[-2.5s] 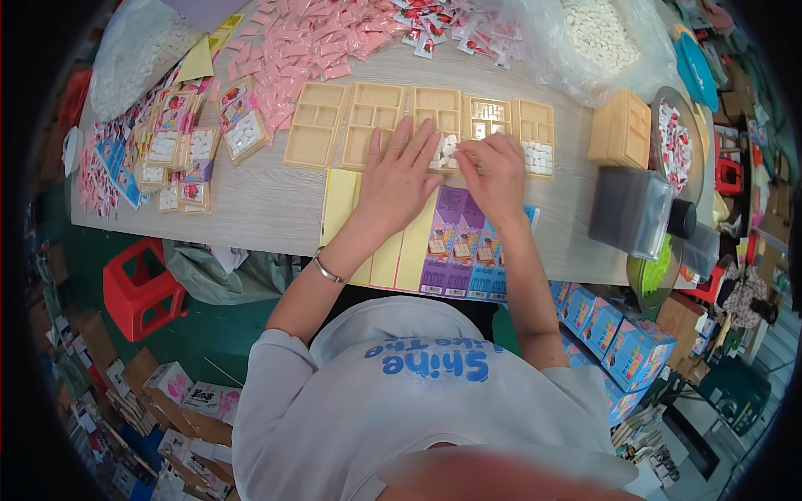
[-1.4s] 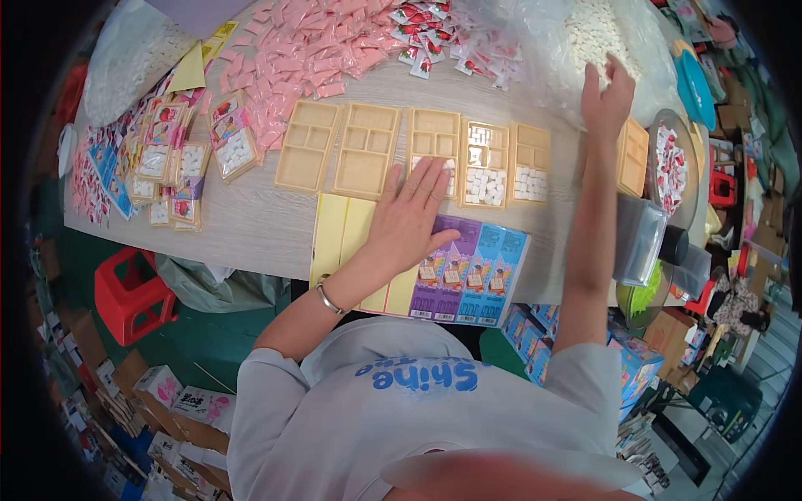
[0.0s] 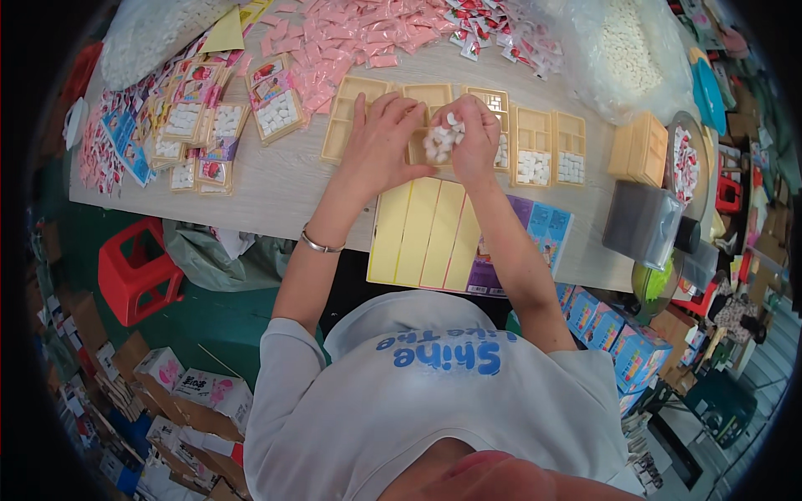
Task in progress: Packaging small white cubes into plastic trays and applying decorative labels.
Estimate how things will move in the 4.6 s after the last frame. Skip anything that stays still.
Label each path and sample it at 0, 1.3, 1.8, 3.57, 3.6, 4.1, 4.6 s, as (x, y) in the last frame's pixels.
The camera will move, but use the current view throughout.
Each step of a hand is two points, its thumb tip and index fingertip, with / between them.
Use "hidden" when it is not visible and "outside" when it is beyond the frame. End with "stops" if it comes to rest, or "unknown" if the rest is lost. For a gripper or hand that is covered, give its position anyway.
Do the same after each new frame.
handful of small white cubes: (444, 138) (426, 149) (431, 143) (437, 137) stops
left hand: (426, 171)/(422, 107) (424, 170)/(421, 145) (424, 159)/(424, 144) (443, 173)/(446, 121) (447, 173)/(445, 119) (409, 159)/(412, 118) (425, 143)/(428, 109)
right hand: (466, 97)/(456, 120) (439, 132)/(442, 134) (446, 180)/(456, 174) (446, 191)/(448, 183) (465, 183)/(466, 176) (460, 147)/(458, 134) (442, 157)/(442, 145)

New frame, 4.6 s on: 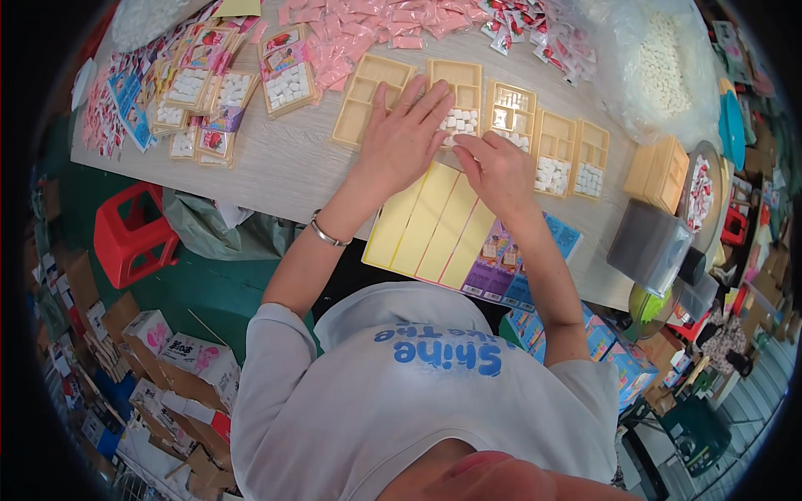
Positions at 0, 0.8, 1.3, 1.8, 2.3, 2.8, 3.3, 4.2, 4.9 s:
beige plastic compartment tray: (370, 100) (370, 100) (370, 100) (370, 100) (381, 99) (382, 112) (381, 115) (382, 116) (373, 124)
handful of small white cubes: hidden hidden hidden hidden hidden (679, 86) (384, 127) (382, 139) (387, 142)
left hand: (442, 133)/(450, 97) (451, 163)/(454, 112) (430, 140)/(441, 104) (453, 177)/(455, 127) (366, 151)/(374, 102) (385, 166)/(376, 115) (398, 165)/(378, 109) (395, 167)/(382, 120) (387, 148)/(381, 134)
right hand: (458, 150)/(460, 138) (629, 92)/(616, 79) (448, 139)/(446, 118) (661, 87)/(653, 73) (628, 55)/(635, 46) (704, 79)/(688, 72) (408, 90)/(409, 113) (454, 80)/(428, 107) (437, 97)/(421, 119)

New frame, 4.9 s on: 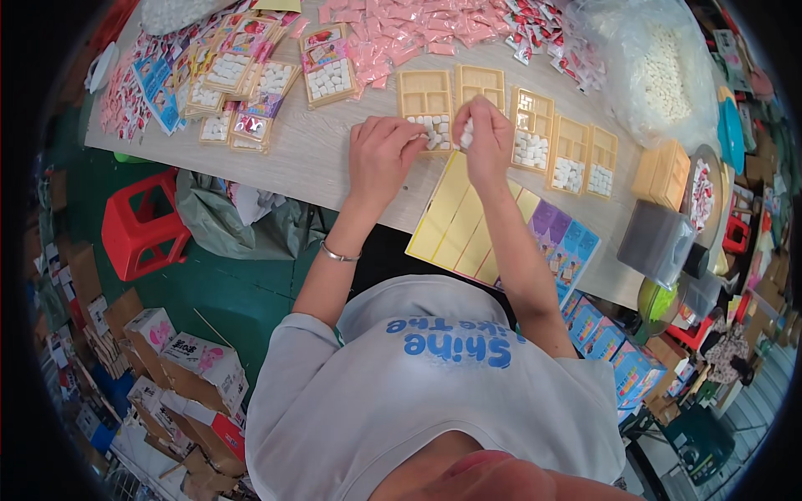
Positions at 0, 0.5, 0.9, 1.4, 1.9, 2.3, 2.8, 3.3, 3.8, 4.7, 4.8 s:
left hand: (421, 146)/(417, 132) (403, 146)/(402, 123) (423, 165)/(418, 122) (429, 186)/(432, 141) (427, 182)/(421, 131) (429, 184)/(426, 134) (423, 193)/(428, 146) (426, 190)/(420, 137) (410, 166)/(400, 127) (422, 186)/(418, 175) (426, 183)/(420, 174)
right hand: (470, 100)/(455, 120) (469, 80)/(450, 98) (470, 154)/(478, 153) (461, 152)/(468, 150) (450, 147)/(455, 144) (461, 142)/(462, 135) (487, 135)/(479, 140) (436, 139)/(436, 134) (455, 139)/(447, 125) (454, 157)/(449, 149) (456, 156)/(452, 148)

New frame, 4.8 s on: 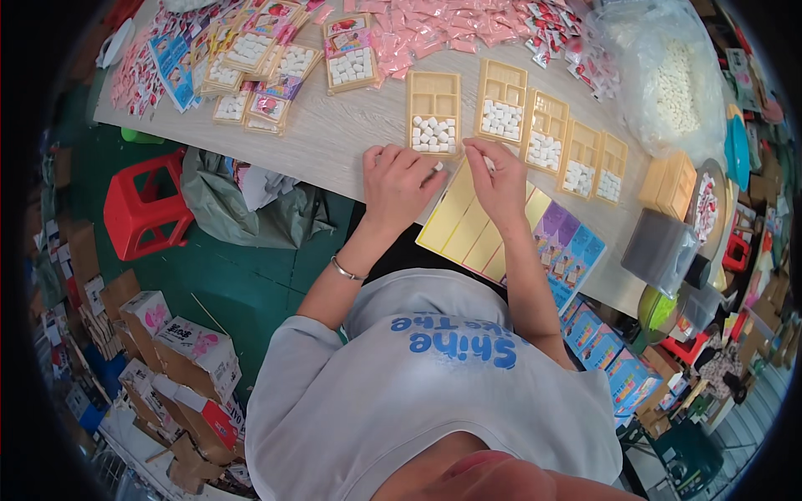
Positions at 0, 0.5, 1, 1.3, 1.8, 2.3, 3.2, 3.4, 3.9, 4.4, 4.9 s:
bunch of small green plastic sticks: hidden hidden hidden hidden hidden hidden hidden hidden (572, 223) (547, 202) (538, 196)
left hand: (439, 174)/(434, 165) (441, 139)/(441, 122) (440, 172)/(439, 122) (450, 177)/(445, 117) (442, 190)/(448, 129) (440, 159)/(448, 105) (452, 141)/(447, 98) (497, 182)/(503, 144) (567, 184)/(597, 195) (536, 170)/(566, 178) (543, 179)/(551, 165)
right hand: (470, 150)/(467, 142) (476, 149)/(469, 140) (453, 140)/(449, 133) (537, 119)/(530, 105) (664, 81)/(668, 85) (697, 269)/(715, 269) (668, 302)/(668, 300) (671, 302)/(670, 304) (588, 216)/(576, 213) (636, 195)/(628, 180) (613, 175)/(614, 165)

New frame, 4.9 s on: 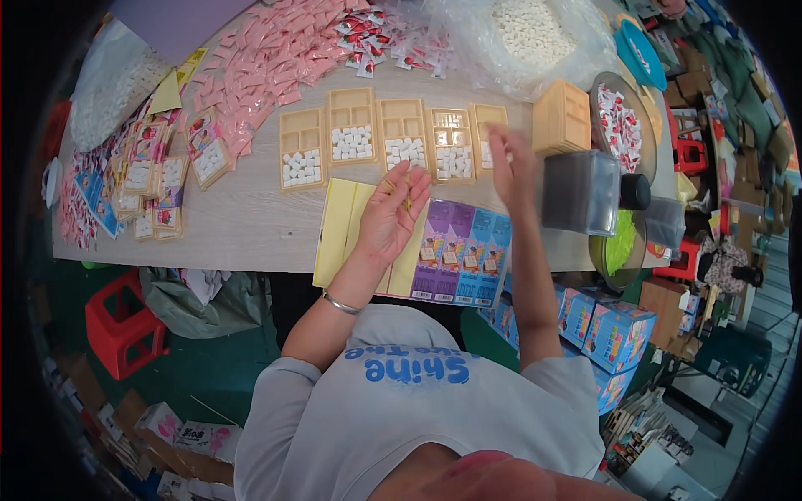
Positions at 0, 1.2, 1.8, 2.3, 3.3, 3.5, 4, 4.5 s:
left hand: (404, 183)/(409, 164) (369, 140)/(370, 124) (362, 100)/(361, 101) (366, 105)/(357, 100) (298, 170)/(277, 140) (300, 182)/(279, 151) (262, 120)/(254, 112) (302, 125)/(294, 123)
right hand: (480, 141)/(478, 130) (419, 136)/(419, 130) (632, 237)/(637, 232) (610, 226)/(620, 219) (341, 131)/(336, 125) (305, 127)/(302, 122) (330, 72)/(330, 72) (355, 108)/(355, 105)

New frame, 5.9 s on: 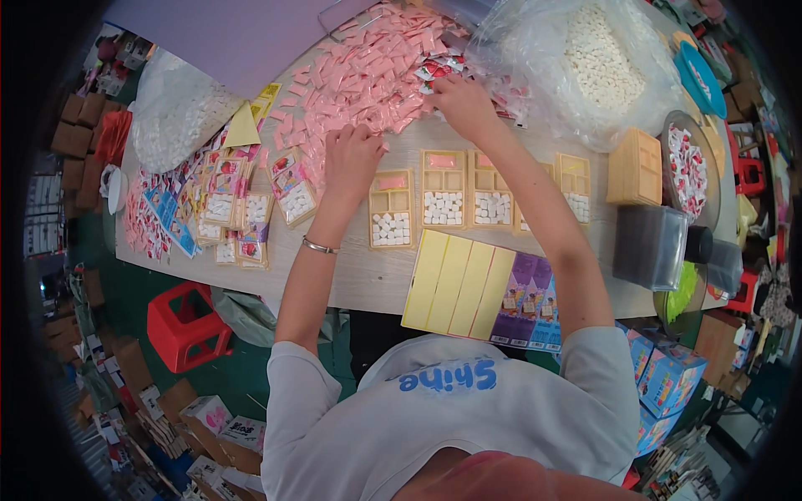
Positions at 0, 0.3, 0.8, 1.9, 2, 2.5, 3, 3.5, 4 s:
beige plastic compartment tray: (391, 209) (391, 209) (391, 209) (391, 209) (391, 209) (391, 209) (391, 209) (380, 200) (396, 194)
yellow sheet of purple and blue labels: (494, 292) (494, 292) (494, 292) (494, 292) (494, 292) (475, 301) (473, 294) stops
small pink packet: hidden hidden (419, 153) (574, 169) stops
left hand: (384, 152)/(379, 142) (382, 153)/(376, 146) (414, 159)/(414, 151) (555, 230)/(555, 184) (553, 239)/(556, 193) (482, 304)/(482, 268) (474, 303)/(474, 269) (390, 217)/(367, 192) (408, 210)/(386, 180)
right hand: (444, 104)/(435, 103) (457, 112)/(455, 108) (540, 177)/(538, 169) (587, 199)/(590, 191) (583, 236)/(588, 226) (540, 265)/(542, 264) (656, 265)/(667, 262) (656, 150)/(659, 145) (461, 103)/(469, 100)

